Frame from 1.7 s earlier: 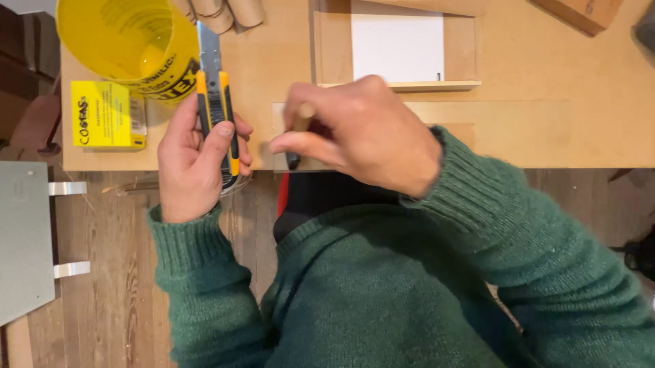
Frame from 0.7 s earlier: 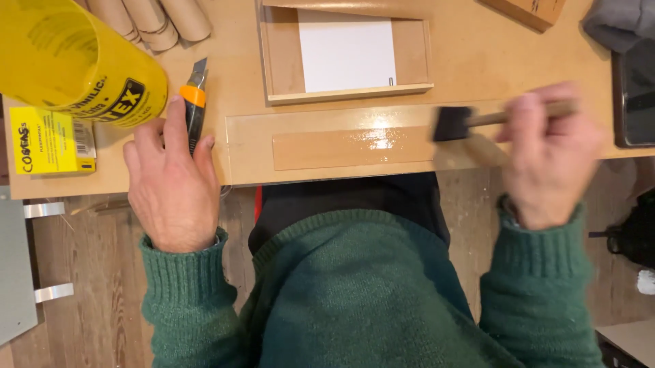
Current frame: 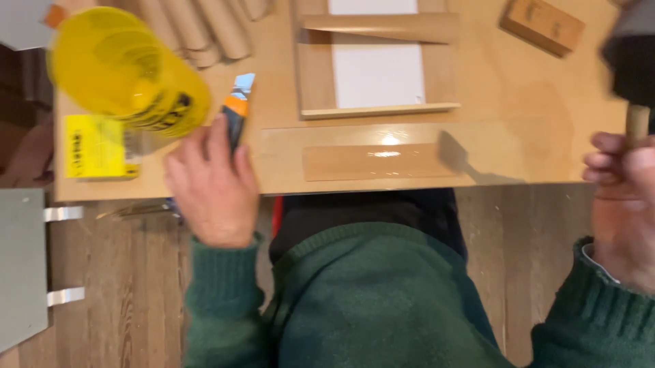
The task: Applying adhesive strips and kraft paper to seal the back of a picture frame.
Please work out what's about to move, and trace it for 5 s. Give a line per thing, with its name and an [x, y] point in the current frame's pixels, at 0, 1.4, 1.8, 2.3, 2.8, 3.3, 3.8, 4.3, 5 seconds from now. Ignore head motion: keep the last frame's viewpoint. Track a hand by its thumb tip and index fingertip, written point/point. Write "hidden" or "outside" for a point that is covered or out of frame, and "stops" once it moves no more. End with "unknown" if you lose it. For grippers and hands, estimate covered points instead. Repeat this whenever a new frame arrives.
orange and black utility knife: [233, 123] [185, 125] stops
foam brush with wooden handle: [638, 107] [85, 78] stops
flat gummed kraft paper strip: [381, 162] [381, 162] [399, 163] [397, 164] [383, 166] [386, 136] [378, 100] stops
left hand: [244, 148]/[219, 117] [248, 155]/[221, 119] [256, 163]/[243, 140] [261, 161]/[249, 128] [284, 174]/[282, 156] [307, 171]/[297, 159] [295, 105]/[281, 105] [294, 108]/[284, 109] [295, 110]/[283, 107]
right hand: [630, 159]/[627, 159] [528, 169]/[493, 172] [513, 150]/[472, 158] [488, 171]/[466, 161] [473, 171]/[467, 159] [466, 108]/[470, 97] [460, 95]/[459, 103] stops

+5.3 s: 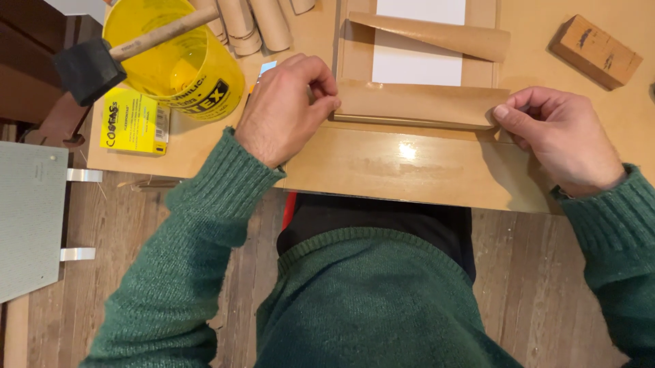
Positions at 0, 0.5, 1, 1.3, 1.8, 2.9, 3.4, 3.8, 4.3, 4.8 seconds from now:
left hand: [334, 102]/[324, 94] [334, 101]/[328, 94] [336, 104]/[332, 100] [336, 104]/[332, 98] [337, 106]/[331, 98] [340, 110]/[337, 92] [339, 107]/[336, 89] [338, 107]/[336, 88] [406, 195]/[378, 123] [395, 193]/[356, 123]

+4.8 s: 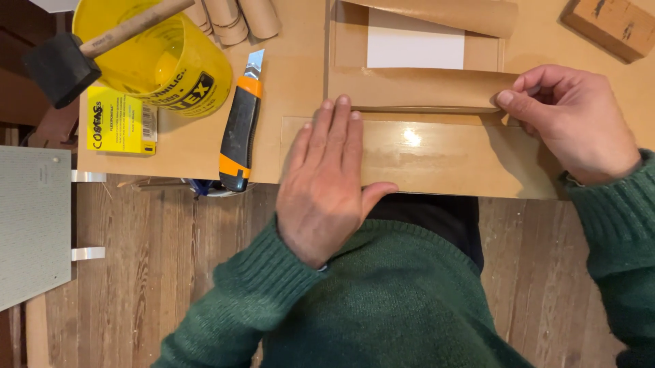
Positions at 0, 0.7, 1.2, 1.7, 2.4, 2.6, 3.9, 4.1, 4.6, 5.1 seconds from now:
flat gummed kraft paper strip: [422, 89] [412, 89] [409, 91] [410, 89] [410, 87] [410, 87] [371, 94] stops
left hand: [396, 187]/[351, 114] [459, 201]/[421, 116] [420, 188]/[393, 114] [421, 184]/[392, 112] [383, 174]/[345, 103] [382, 163]/[343, 99] [500, 197]/[492, 122] [503, 200]/[494, 125] [544, 230]/[517, 151] [400, 253]/[370, 255]
right hand: [505, 97]/[507, 98] [504, 98]/[504, 98] [504, 102]/[502, 102] [504, 100]/[503, 102] [503, 101]/[501, 101] [503, 100]/[502, 101] [505, 107]/[503, 98] [505, 108]/[501, 98] [512, 95]/[504, 94] [483, 102]/[533, 44]

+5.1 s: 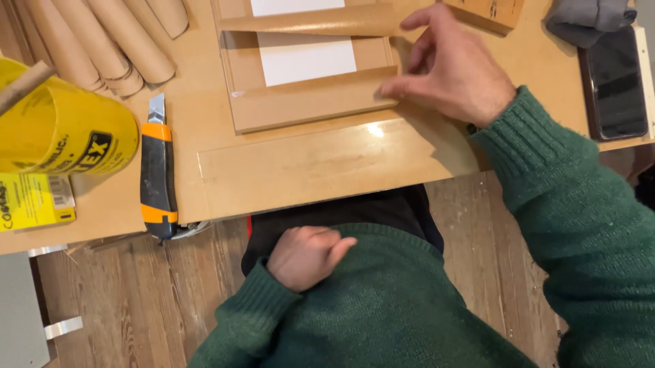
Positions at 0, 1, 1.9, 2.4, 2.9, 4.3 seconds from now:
flat gummed kraft paper strip: [315, 99] [287, 105] stops
left hand: [354, 247]/[328, 256] [328, 221]/[319, 238] stops
right hand: [387, 84]/[416, 19] [382, 113]/[381, 6] [229, 120]/[239, 103] [247, 130]/[256, 122] [387, 109]/[389, 94] [294, 122]/[304, 113]

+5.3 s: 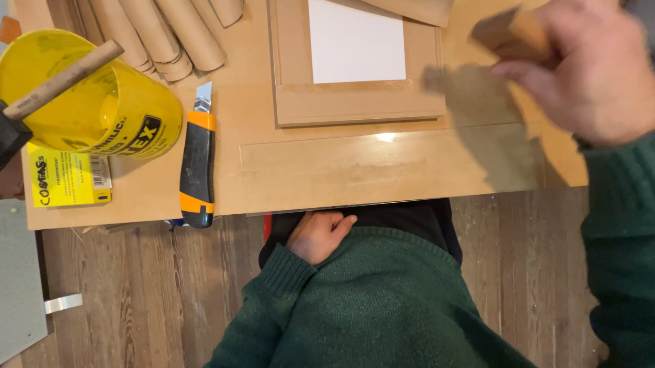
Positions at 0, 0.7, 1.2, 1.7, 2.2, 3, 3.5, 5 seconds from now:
wooden block: [517, 36] [394, 99] [331, 103] [346, 96] [398, 92] [330, 97] [326, 94] [313, 76]
left hand: [355, 218]/[337, 239] [354, 218]/[339, 235] [353, 219]/[338, 235] [268, 127]/[260, 128] [272, 111]/[260, 114] [276, 116]/[268, 116] [279, 99]/[271, 103] [274, 106]/[264, 113]
right hand: [508, 71]/[531, 34] [397, 113]/[390, 81] [331, 116]/[322, 83] [342, 110]/[338, 75] [398, 107]/[393, 68] [326, 110]/[319, 77] [321, 110]/[317, 76] [312, 87]/[304, 54]

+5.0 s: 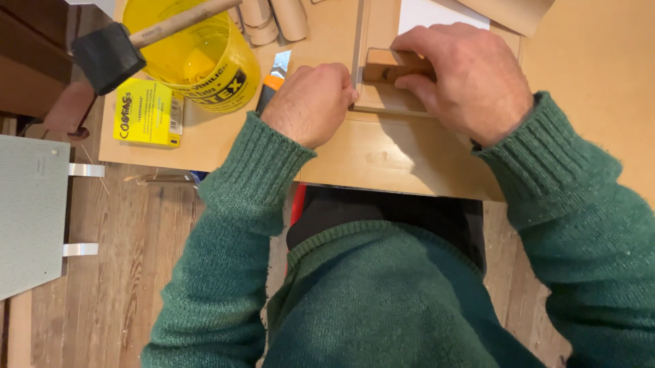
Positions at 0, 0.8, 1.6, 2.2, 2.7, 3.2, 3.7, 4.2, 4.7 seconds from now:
wooden block: [407, 68] [409, 66] [404, 73] [406, 93] [459, 102] [441, 98] [486, 109] [504, 113] [509, 115]
left hand: [355, 92]/[341, 98] [354, 91]/[343, 97] [353, 93]/[346, 93] [354, 101]/[344, 99] [358, 102]/[344, 103] [416, 125]/[433, 69] [473, 119]/[479, 96] [492, 121]/[494, 98] [494, 125]/[496, 100]
right hand: [403, 79]/[405, 47] [404, 78]/[404, 43] [402, 87]/[400, 54] [406, 105]/[403, 74] [454, 113]/[457, 82] [443, 129]/[470, 51] [501, 172]/[534, 146] [507, 158]/[524, 139] [521, 157]/[521, 133]

